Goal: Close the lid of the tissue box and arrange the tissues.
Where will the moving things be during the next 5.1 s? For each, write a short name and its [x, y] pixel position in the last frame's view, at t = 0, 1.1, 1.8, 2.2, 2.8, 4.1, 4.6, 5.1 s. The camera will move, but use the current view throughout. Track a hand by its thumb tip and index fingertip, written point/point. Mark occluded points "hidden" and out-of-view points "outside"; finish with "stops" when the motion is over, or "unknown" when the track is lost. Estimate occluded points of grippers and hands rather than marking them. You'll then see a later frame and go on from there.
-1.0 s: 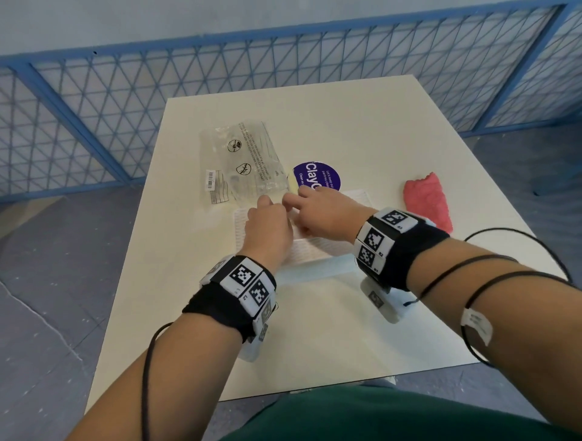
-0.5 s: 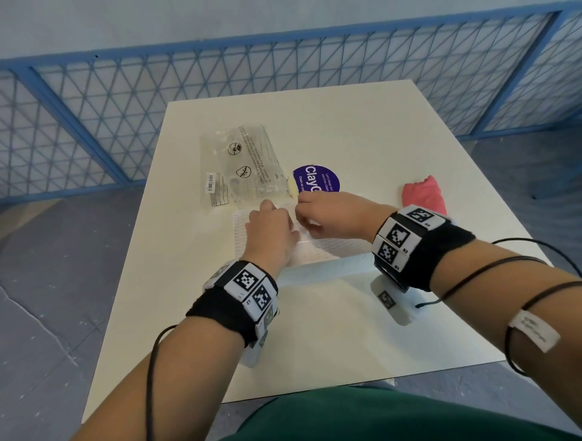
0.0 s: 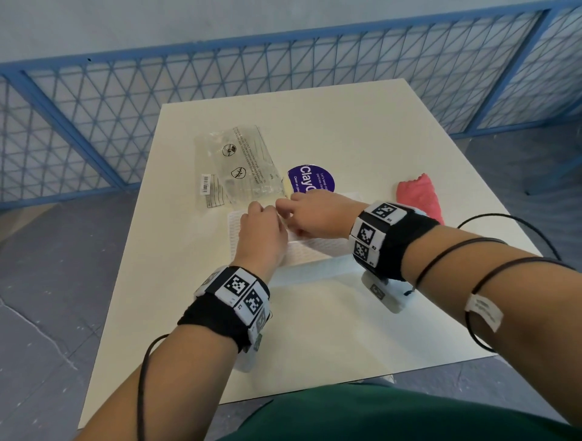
white tissue: hidden [287, 235] [291, 232] [295, 230] [293, 224] [293, 223] [298, 215] [299, 213]
left hand: [275, 219]/[276, 218] [308, 252]/[276, 216] [302, 244]/[287, 221] [281, 221]/[283, 222] [270, 218]/[274, 210] [269, 219]/[280, 215] [277, 213]/[270, 209] [260, 227]/[257, 214]
right hand: [297, 228]/[299, 224] [294, 230]/[291, 227] [295, 224]/[296, 226] [306, 225]/[307, 225] [310, 225]/[305, 220] [304, 216]/[306, 210] [307, 224]/[305, 202] [343, 211]/[328, 206]

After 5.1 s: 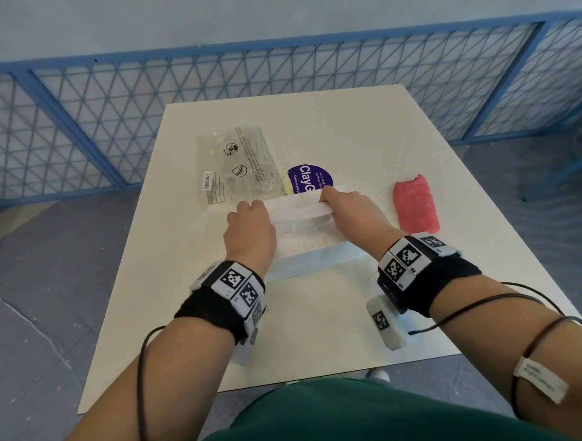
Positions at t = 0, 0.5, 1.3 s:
white and pale blue tissue box: [303, 238] [303, 238] [303, 220]
left hand: [260, 221]/[257, 209] [259, 222]/[267, 226] [252, 240]/[242, 220]
right hand: [341, 207]/[326, 202] [338, 215]/[317, 217] [346, 245]/[363, 193]

